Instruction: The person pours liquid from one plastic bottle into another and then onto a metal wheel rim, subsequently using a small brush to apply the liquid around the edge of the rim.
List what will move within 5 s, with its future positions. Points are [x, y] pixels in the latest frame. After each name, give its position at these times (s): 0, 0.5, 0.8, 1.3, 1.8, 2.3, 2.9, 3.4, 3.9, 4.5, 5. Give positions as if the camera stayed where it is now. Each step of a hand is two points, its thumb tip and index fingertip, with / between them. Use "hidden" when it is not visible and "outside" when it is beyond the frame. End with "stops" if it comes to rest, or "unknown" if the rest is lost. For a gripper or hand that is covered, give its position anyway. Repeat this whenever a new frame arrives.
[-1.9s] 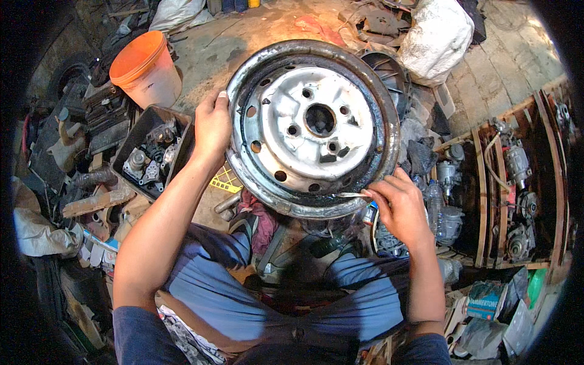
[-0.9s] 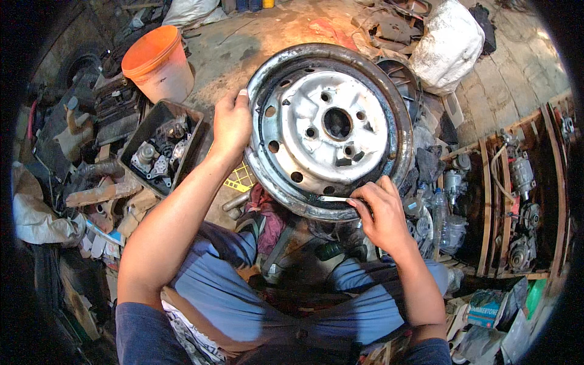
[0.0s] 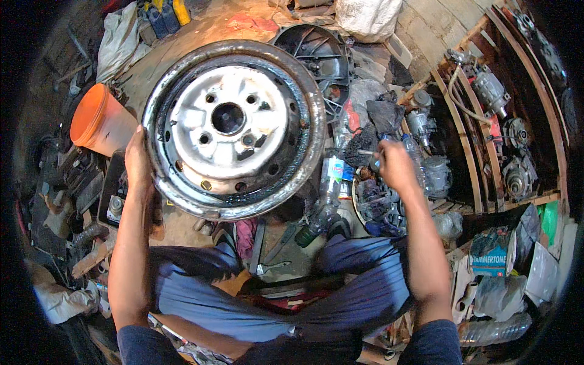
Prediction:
small thin brush: [372, 153] [376, 137] [377, 114] [329, 118] [325, 151] [313, 156] [315, 138] [312, 155] [305, 163] [329, 132] [302, 168]
left hand: [139, 128]/[154, 125] [139, 133]/[152, 129] [141, 145]/[155, 137] [144, 160]/[160, 149] [136, 118]/[157, 117] stops
right hand: [381, 153]/[383, 147] [378, 140]/[381, 134] [380, 115]/[379, 114] [332, 121]/[330, 116] [332, 147]/[325, 147] [316, 152]/[314, 154] [314, 139]/[316, 142] [314, 149]/[314, 150] [307, 149]/[312, 155] [330, 124]/[336, 133] [301, 164]/[303, 164]

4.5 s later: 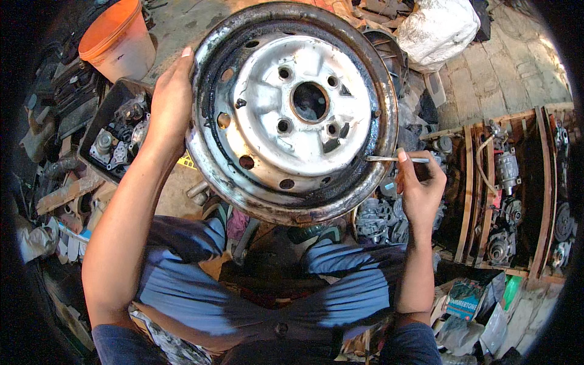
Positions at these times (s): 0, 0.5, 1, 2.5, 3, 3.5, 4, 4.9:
small thin brush: [396, 159] [370, 187] [356, 189] [355, 188] [363, 186] [366, 179] [366, 185] [354, 190]
right hand: [402, 153]/[401, 162] [371, 183]/[372, 184] [358, 180]/[358, 189] [357, 179]/[358, 189] [366, 171]/[368, 188] [373, 166]/[372, 180] [373, 170]/[374, 186] [360, 174]/[365, 198]

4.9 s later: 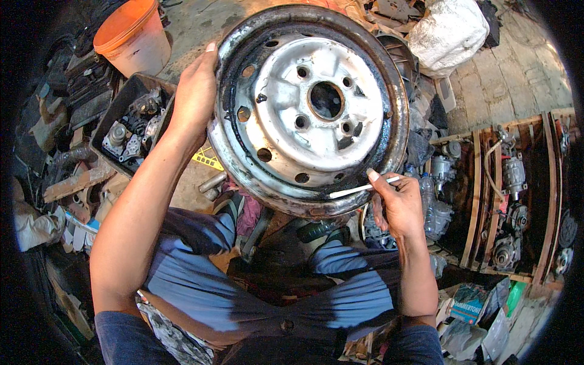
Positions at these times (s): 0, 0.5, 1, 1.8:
small thin brush: [365, 187] [381, 180] [458, 167] [436, 155]
left hand: [214, 42]/[229, 52] [215, 42]/[233, 53] [196, 45]/[216, 58] [201, 43]/[217, 57]
right hand: [372, 172]/[376, 195] [398, 163]/[397, 186] [453, 163]/[448, 165] [443, 155]/[437, 153]

